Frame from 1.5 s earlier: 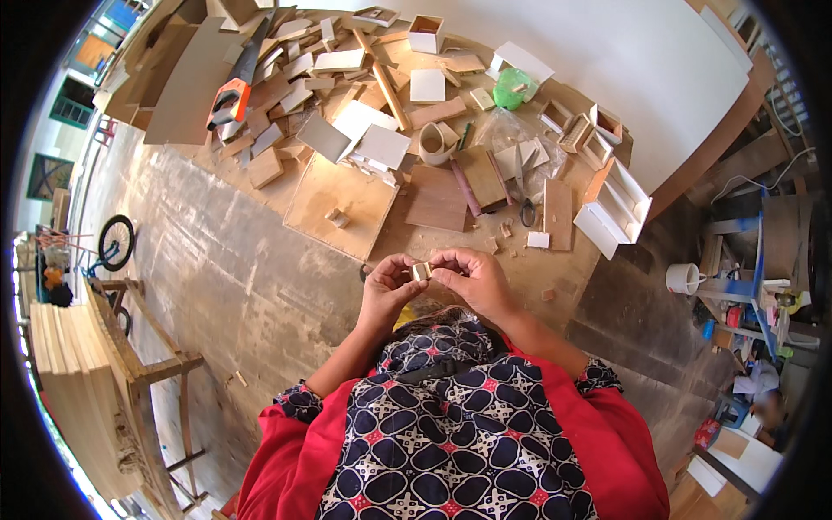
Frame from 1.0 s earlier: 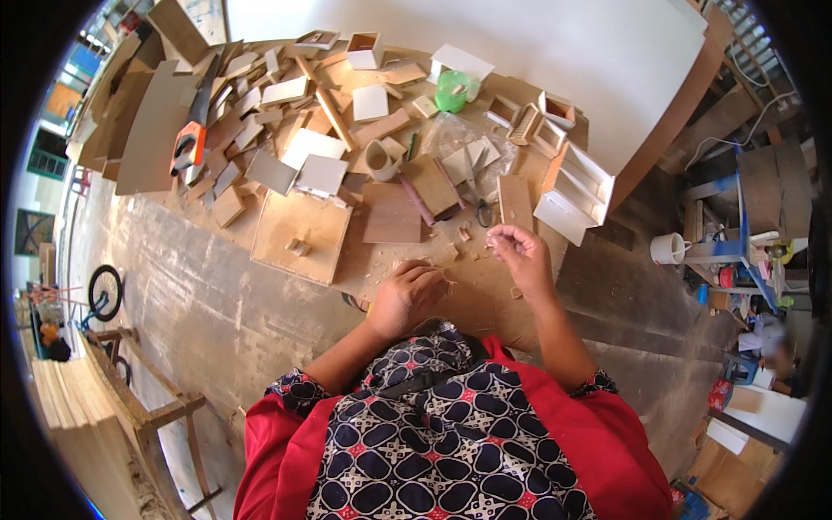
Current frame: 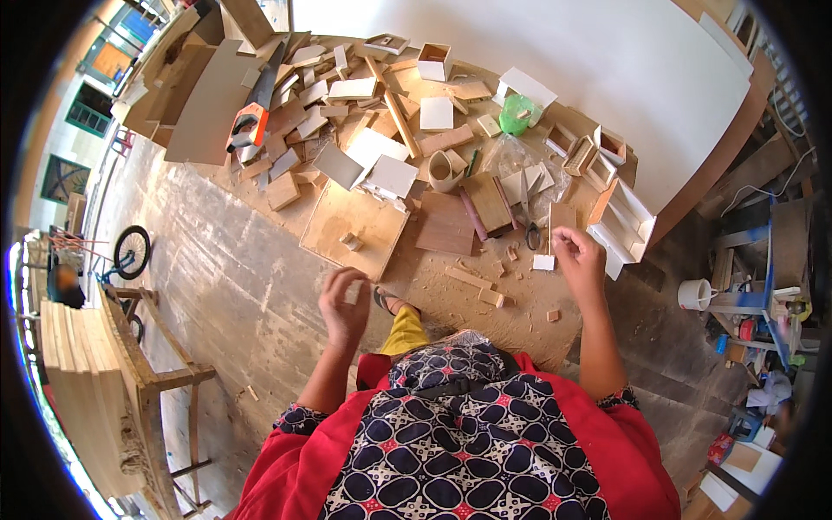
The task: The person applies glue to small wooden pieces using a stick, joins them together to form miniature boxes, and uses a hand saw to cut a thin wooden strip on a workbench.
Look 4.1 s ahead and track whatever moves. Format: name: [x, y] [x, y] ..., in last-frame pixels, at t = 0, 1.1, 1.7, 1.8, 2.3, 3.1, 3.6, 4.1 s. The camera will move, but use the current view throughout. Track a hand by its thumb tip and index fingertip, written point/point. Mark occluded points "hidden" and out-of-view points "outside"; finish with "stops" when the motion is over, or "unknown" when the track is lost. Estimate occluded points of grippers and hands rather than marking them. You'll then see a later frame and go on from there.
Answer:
miniature wooden box assembly: [351, 242] [339, 248] [326, 248] [332, 250] [373, 253] [385, 252] stops
wooden glue stick: [523, 114] [522, 114] [530, 106] [495, 151] [404, 237] [396, 257] stops
left hand: [365, 282]/[363, 276] [348, 247]/[346, 240] [324, 257]/[328, 244] [330, 261]/[338, 246] [372, 261]/[381, 246] stops
right hand: [558, 240]/[558, 232] [526, 113]/[531, 108] [566, 119]/[567, 114] [548, 160]/[549, 148] [449, 253]/[451, 235] [444, 267]/[445, 251] [440, 277]/[440, 261] [438, 271]/[441, 251]

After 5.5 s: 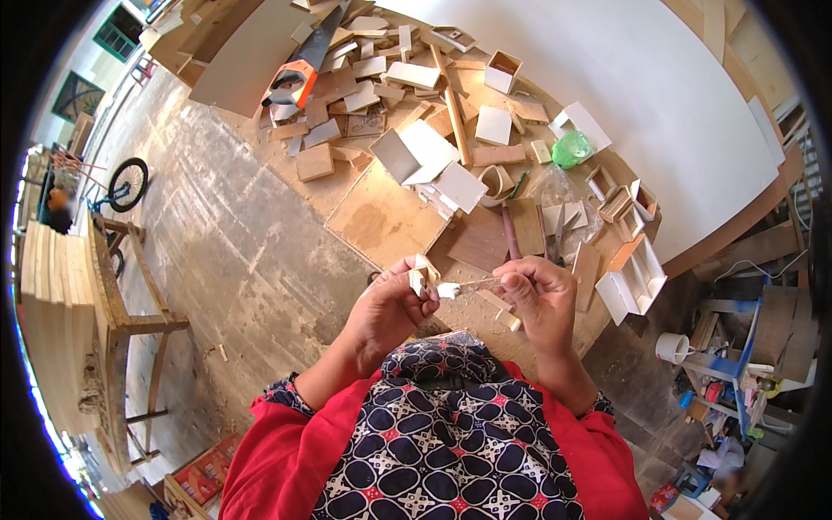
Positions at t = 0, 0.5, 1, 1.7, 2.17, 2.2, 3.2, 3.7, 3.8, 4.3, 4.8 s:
miniature wooden box assembly: [422, 277] [380, 229] [382, 229] [361, 246] [362, 248] [362, 248] [364, 249] [365, 248] [372, 244] stops
wooden glue stick: [473, 285] [497, 280] [504, 283] [508, 280] [512, 278] [512, 278] [513, 277] [518, 277] [519, 276] [560, 230] [580, 144]
left hand: [408, 272]/[422, 261] [377, 224]/[377, 218] [386, 226]/[385, 220] [368, 237]/[367, 233] [369, 240]/[365, 235] [369, 240]/[365, 236] [369, 244]/[362, 240] [372, 251]/[362, 230] [373, 254]/[364, 232] [338, 261]/[334, 238] [359, 292]/[362, 277]
right hand: [506, 276]/[500, 276] [531, 271]/[519, 271] [536, 276]/[526, 274] [540, 274]/[531, 272] [544, 273]/[534, 271] [545, 272]/[534, 271] [545, 271]/[536, 272] [552, 274]/[542, 272] [552, 273]/[542, 271] [583, 231]/[578, 229] [588, 136]/[596, 133]

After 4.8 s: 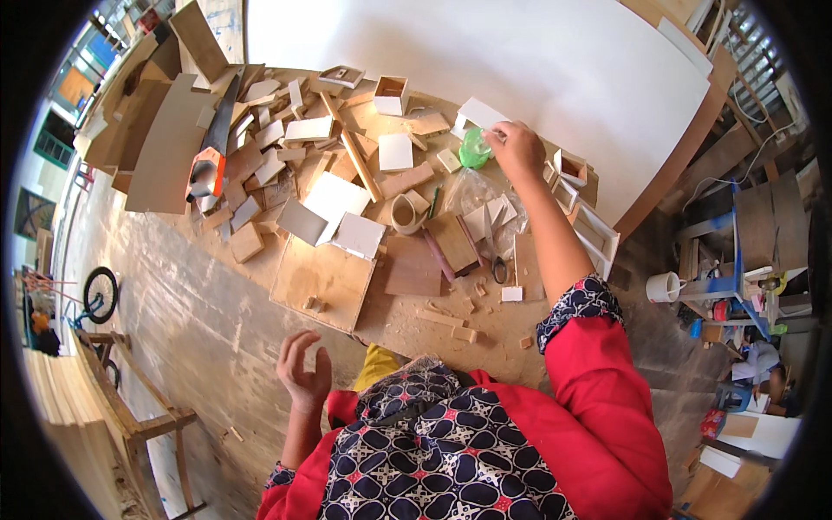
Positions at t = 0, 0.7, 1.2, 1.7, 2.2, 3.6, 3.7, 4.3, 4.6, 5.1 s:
sanding block with maroon sandpaper: [451, 243] [450, 234] [460, 197] stops
tiny square wood piece: [525, 342] [525, 342] [525, 342] [525, 342] [527, 345] [530, 328] [530, 328] [529, 328] [523, 330] [487, 356]
left hand: [316, 351]/[314, 337] [337, 358]/[339, 350] [356, 356]/[358, 350] [383, 355]/[387, 349] [407, 359]/[410, 354] unknown
right hand: [489, 129]/[498, 122] [446, 250]/[457, 206] [472, 215]/[478, 192] [500, 292]/[498, 279] [530, 347]/[524, 340] [525, 334]/[531, 320] [526, 333]/[531, 319] [532, 332]/[531, 321] [527, 329]/[527, 325] [496, 356]/[497, 349]

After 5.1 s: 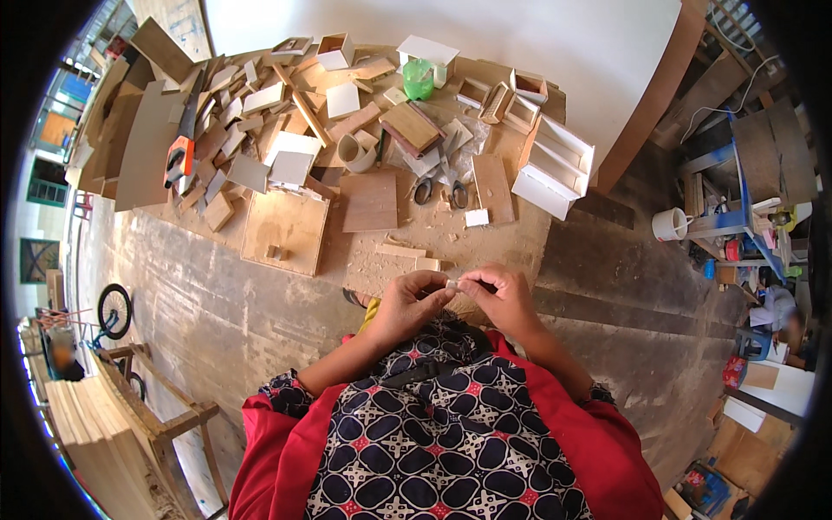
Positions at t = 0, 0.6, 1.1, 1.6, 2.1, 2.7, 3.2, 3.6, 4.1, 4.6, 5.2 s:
tiny square wood piece: [452, 285] [428, 282] [384, 273] [377, 270] [375, 267] [364, 248] stops
black-handled scissors: [442, 178] [442, 178] [443, 177] [444, 177] [461, 187] [461, 187] [461, 187] [461, 187] [464, 192] [444, 261] [446, 288]
thin wooden strip: [400, 251] [400, 251] [400, 251] [400, 251] [400, 251] [398, 249] [401, 245] [386, 255] [372, 255] [393, 255] [428, 269]
left hand: [449, 292]/[448, 288] [424, 286]/[426, 284] [381, 278]/[384, 275] [372, 276]/[377, 274] [375, 270]/[377, 271] [368, 258]/[352, 228] [397, 248]/[399, 247] [388, 255]/[393, 269] [373, 253]/[386, 266] [391, 261]/[401, 265] [425, 275]/[429, 290]
right hand: [463, 284]/[465, 278] [446, 288]/[449, 282] [458, 199]/[459, 184] [459, 203]/[462, 175] [453, 233]/[451, 220] [414, 254]/[414, 245] [421, 236]/[423, 224] [459, 212]/[478, 191] [473, 219]/[482, 202] [451, 297]/[456, 262] [440, 335]/[446, 292]

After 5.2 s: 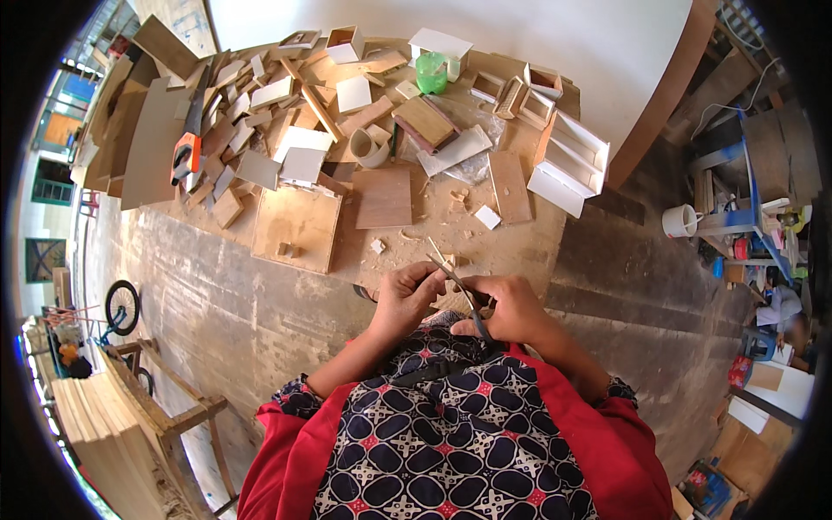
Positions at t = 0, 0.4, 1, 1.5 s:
black-handled scissors: [462, 286] [463, 286] [465, 282] [468, 261]
thin wooden strip: [443, 266] [443, 270] [449, 268] [453, 238]
left hand: [441, 272]/[444, 288] [438, 274]/[442, 286] [445, 274]/[447, 285] [448, 242]/[452, 254]
right hand: [455, 333]/[461, 290] [457, 331]/[463, 280] [459, 330]/[464, 281] [458, 302]/[469, 272]

